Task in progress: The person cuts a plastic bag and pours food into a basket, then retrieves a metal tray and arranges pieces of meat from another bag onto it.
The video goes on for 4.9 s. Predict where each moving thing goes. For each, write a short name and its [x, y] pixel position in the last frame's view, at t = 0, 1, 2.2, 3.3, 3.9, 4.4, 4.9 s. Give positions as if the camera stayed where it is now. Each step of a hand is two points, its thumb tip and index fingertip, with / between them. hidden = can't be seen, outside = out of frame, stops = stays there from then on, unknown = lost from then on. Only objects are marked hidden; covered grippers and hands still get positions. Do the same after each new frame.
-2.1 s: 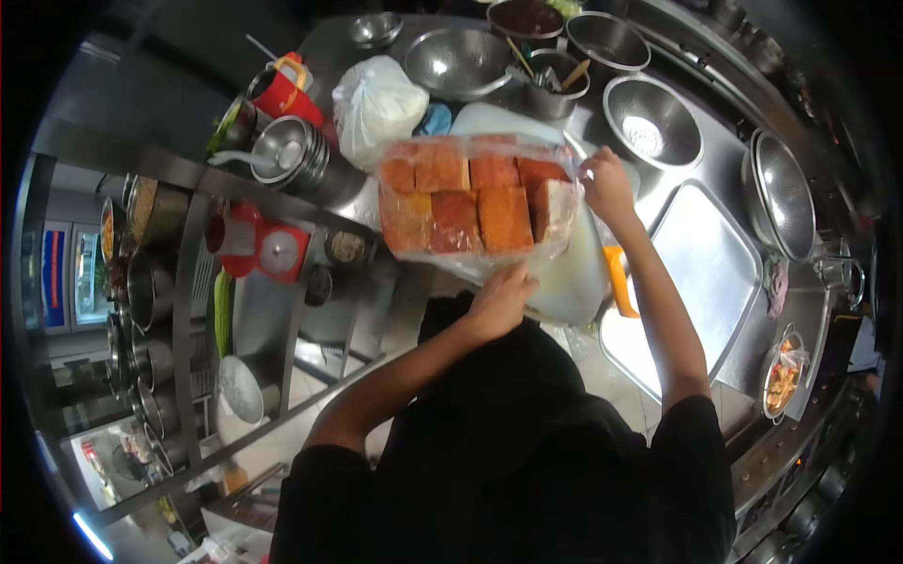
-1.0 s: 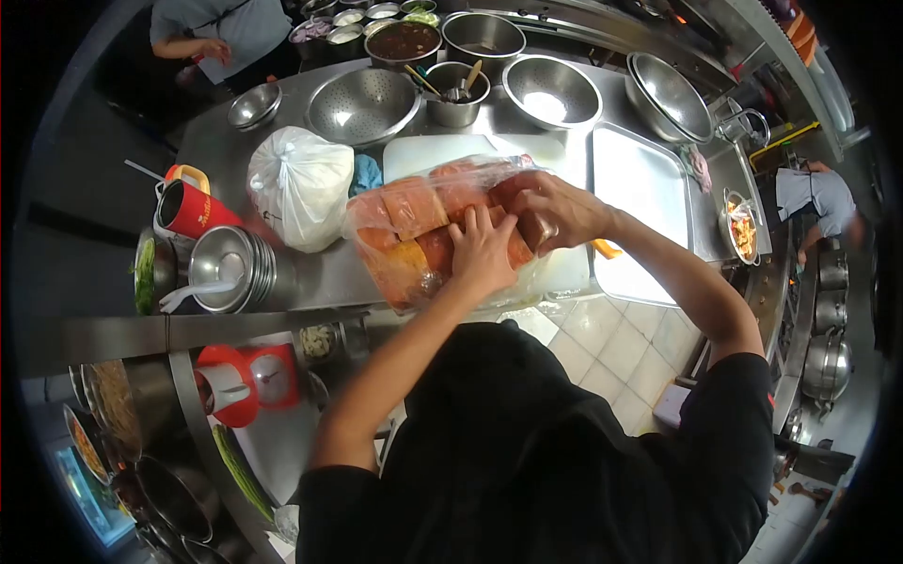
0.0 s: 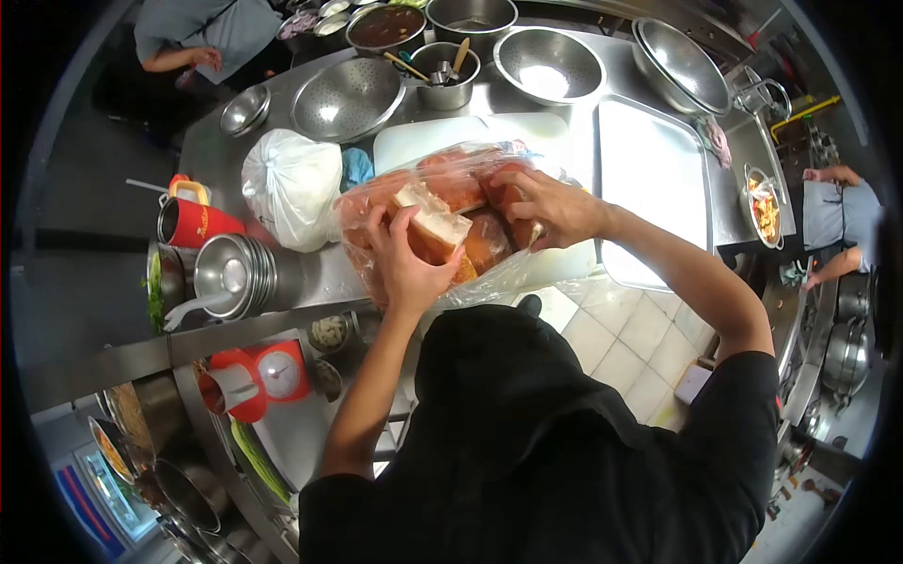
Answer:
pork belly block: [430, 226] [414, 233] [622, 106] stops
pork belly block: [522, 223] [612, 204] [649, 119] stops
pork belly block: hidden hidden hidden [504, 189] [528, 180] [681, 128] [671, 128]
pork belly block: hidden hidden hidden [457, 193] [462, 174] [629, 153] [717, 143]
left hand: [453, 243]/[413, 203] [446, 246]/[395, 200] [612, 116]/[631, 97] [451, 215]/[449, 168] [467, 202]/[457, 135] [621, 196]/[609, 119] [712, 158]/[725, 132]
right hand: [537, 245]/[520, 222] [644, 195]/[633, 188] [654, 127]/[661, 99] [514, 202]/[490, 181] [543, 208]/[546, 157] [686, 140]/[689, 106] [739, 198]/[745, 185]

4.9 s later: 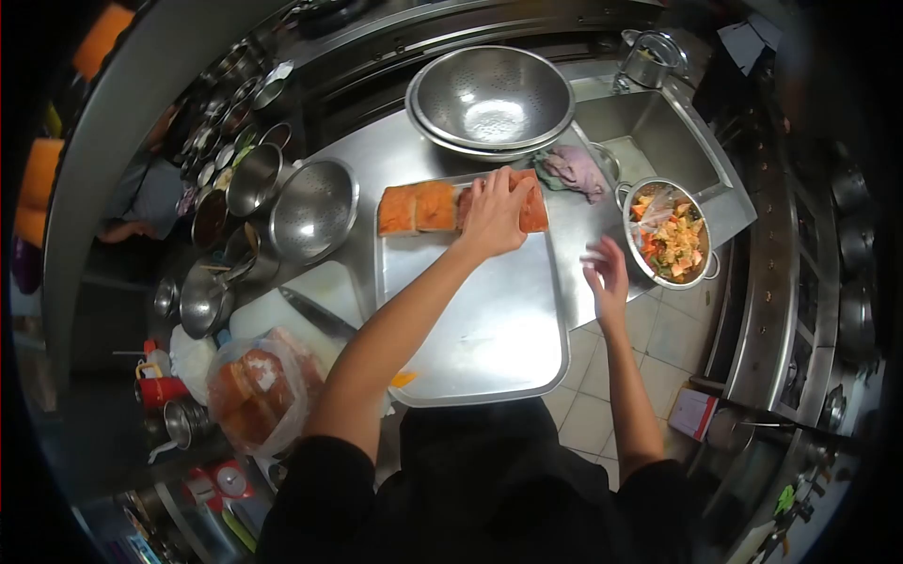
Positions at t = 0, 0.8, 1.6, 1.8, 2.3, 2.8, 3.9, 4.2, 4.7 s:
pork belly block: hidden hidden [245, 379] [248, 359] [214, 349] [188, 426] [397, 261] stops
pork belly block: hidden hidden hidden hidden hidden [249, 414] [434, 253] stops
left hand: [521, 227]/[527, 181] [378, 350]/[371, 325] [236, 394]/[233, 361] [230, 364]/[240, 345] [195, 356]/[213, 340] [172, 437]/[171, 407] [390, 287]/[400, 255] [298, 346]/[300, 340] [235, 398]/[212, 380]
right hand: [583, 264]/[599, 234] [490, 234]/[484, 193] [277, 366]/[251, 357] [278, 368]/[256, 356] [277, 360]/[259, 344] [262, 434]/[226, 412] [446, 307]/[431, 263] [378, 322]/[359, 307] [282, 369]/[258, 353]

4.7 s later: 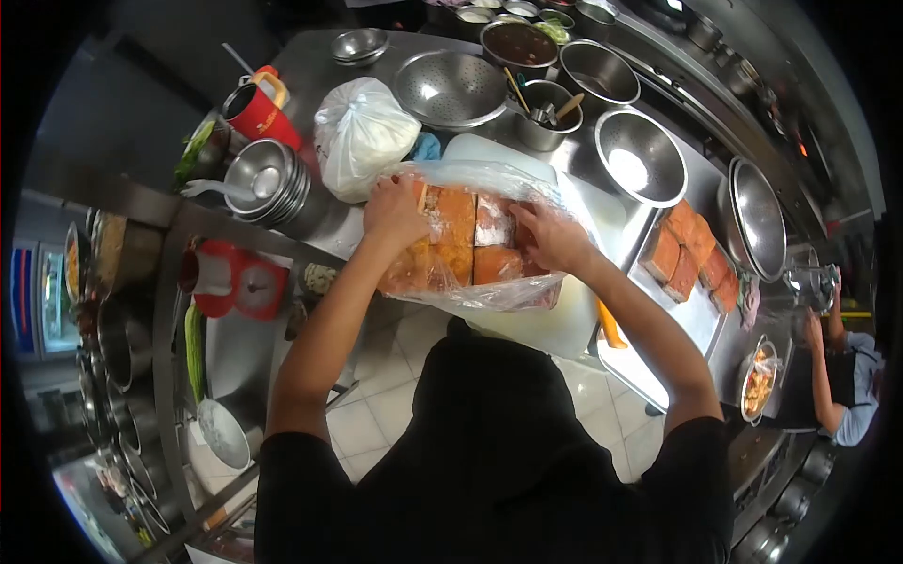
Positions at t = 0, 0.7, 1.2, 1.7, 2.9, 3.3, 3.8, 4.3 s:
clear plastic meat bag: [477, 237] [477, 237] [477, 237] [477, 237] [501, 250] [458, 251] [479, 240] [479, 240]
pork belly block: [533, 233] [538, 240] [607, 275] [710, 297] stops
pork belly block: [402, 197] [419, 192] [448, 226] [682, 324] [713, 317] stops
pork belly block: hidden hidden hidden hidden hidden [399, 264] [559, 250] [653, 288]
left hand: [423, 218]/[403, 172] [428, 215]/[432, 171] [424, 209]/[468, 182] [708, 332]/[703, 285] [447, 240]/[460, 225] [367, 327]/[371, 327] [350, 280]/[356, 277] [488, 297]/[512, 291]
right hand: [534, 246]/[517, 207] [534, 241]/[512, 202] [634, 287]/[651, 233] [698, 313]/[711, 293] [682, 304]/[687, 289] [416, 284]/[396, 238] [538, 282]/[567, 212] [639, 314]/[654, 284]

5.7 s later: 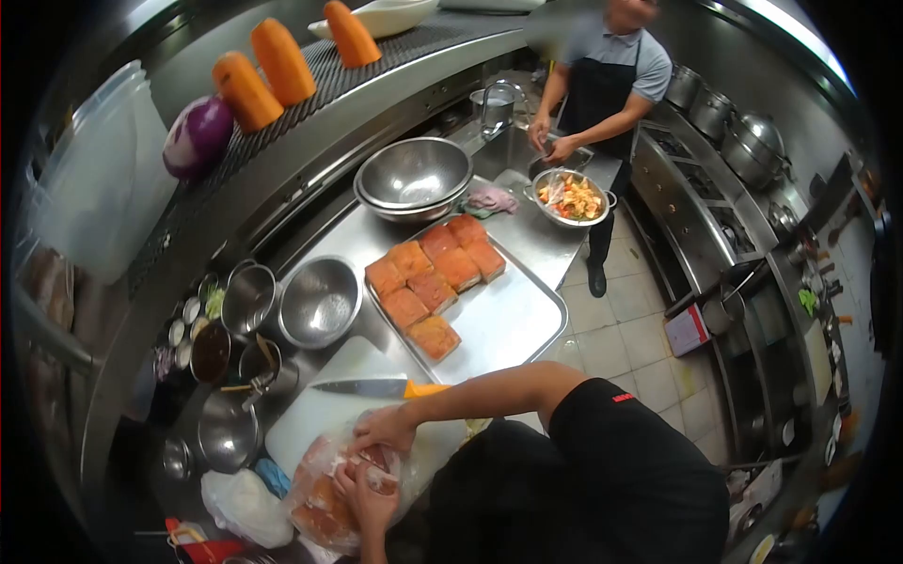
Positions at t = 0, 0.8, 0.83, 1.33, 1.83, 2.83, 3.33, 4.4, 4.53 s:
pork belly block: [374, 465] [371, 436] [372, 433] [374, 437] [362, 474] [536, 320] [488, 305] [458, 320] [458, 320]
pork belly block: hidden hidden hidden hidden hidden hidden [375, 416] [328, 460] [328, 457]
left hand: [389, 482]/[367, 461] [374, 439]/[356, 430] [374, 436]/[358, 428] [381, 439]/[362, 427] [351, 469]/[334, 454] [520, 367]/[502, 355] [509, 407]/[492, 394] [338, 470]/[320, 441] [335, 468]/[322, 441]
right hand: [408, 453]/[350, 451] [392, 434]/[365, 420] [391, 431]/[368, 416] [399, 430]/[394, 422] [397, 448]/[370, 430] [534, 321]/[507, 294] [491, 300]/[486, 283] [375, 482]/[341, 478] [376, 485]/[345, 480]

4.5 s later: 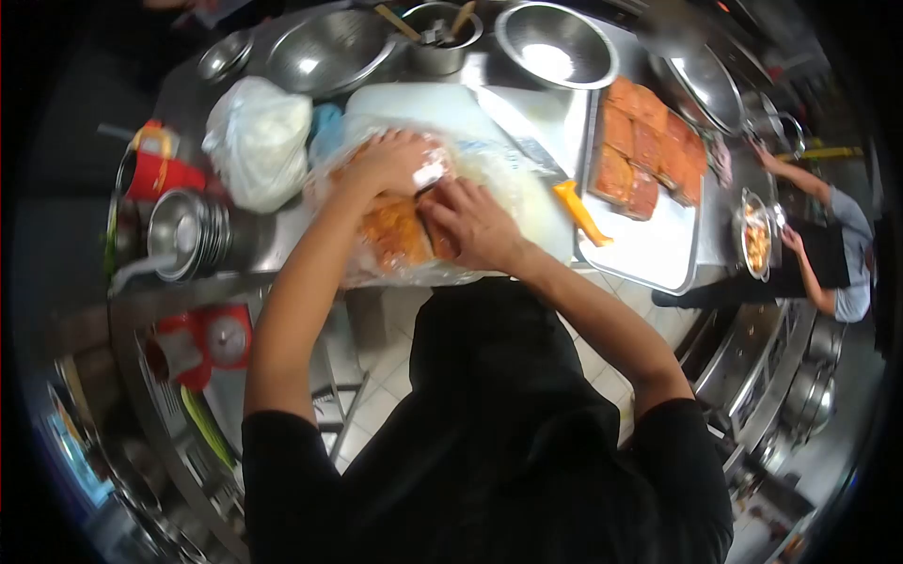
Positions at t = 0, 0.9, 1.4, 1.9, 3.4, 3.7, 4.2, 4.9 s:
clear plastic meat bag: [412, 204] [412, 204] [412, 204] [412, 204] [388, 208] [390, 206] [373, 224] [394, 197]
pork belly block: [443, 226] [657, 233] [683, 224] [666, 210] stops
pork belly block: [420, 162] [401, 136] [507, 221] [706, 269] [685, 224] stops
left hand: [413, 178]/[429, 141] [413, 157]/[417, 118] [505, 243]/[478, 184] [710, 290]/[690, 216] [335, 209]/[314, 174] [339, 199]/[318, 166] [346, 309]/[354, 304] [346, 270]/[331, 253]
right hand: [450, 235]/[428, 200] [679, 239]/[664, 194] [677, 241]/[689, 218] [681, 244]/[691, 227] [369, 197]/[357, 156] [372, 180]/[378, 127] [393, 264]/[406, 201] [388, 267]/[379, 211]

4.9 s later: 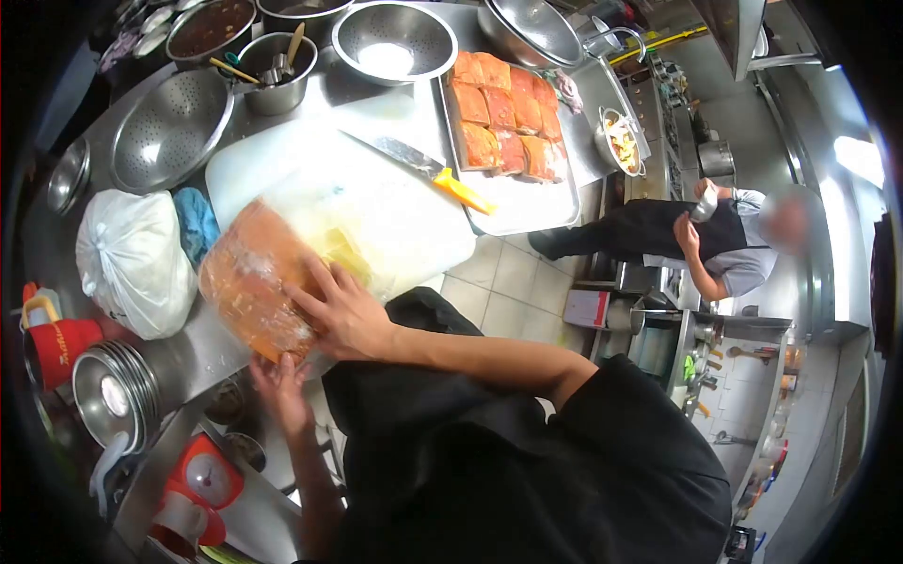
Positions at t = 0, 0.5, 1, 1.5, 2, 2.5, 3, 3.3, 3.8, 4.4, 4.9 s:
clear plastic meat bag: [303, 268] [303, 268] [303, 268] [303, 268] [303, 268] [303, 268] [303, 268] [303, 268] [282, 258] [291, 271] [291, 271]
pork belly block: hidden hidden [236, 290] [255, 318] [337, 298] [520, 197] [490, 199] stops
pork belly block: hidden hidden [244, 248] [291, 280] [400, 278] [588, 205] [521, 199] stops
pork belly block: hidden hidden hidden hidden [258, 222] [258, 222] [258, 222] [258, 222] [258, 222] [244, 228] [287, 164]
left hand: [283, 352]/[257, 342] [311, 352]/[246, 336] [270, 299]/[202, 280] [277, 317]/[259, 284] [358, 312]/[335, 261] [545, 200]/[522, 179] [502, 232]/[511, 197] [492, 217]/[500, 201] [245, 292]/[229, 271] [238, 276]/[197, 227] [226, 290]/[203, 229]
right hand: [321, 330]/[290, 281] [311, 310]/[284, 273] [257, 280]/[244, 239] [307, 290]/[278, 277] [429, 273]/[409, 249] [589, 218]/[595, 192] [533, 226]/[533, 198] [532, 214]/[527, 194] [441, 260]/[422, 244] [270, 247]/[215, 213] [317, 118]/[263, 139]

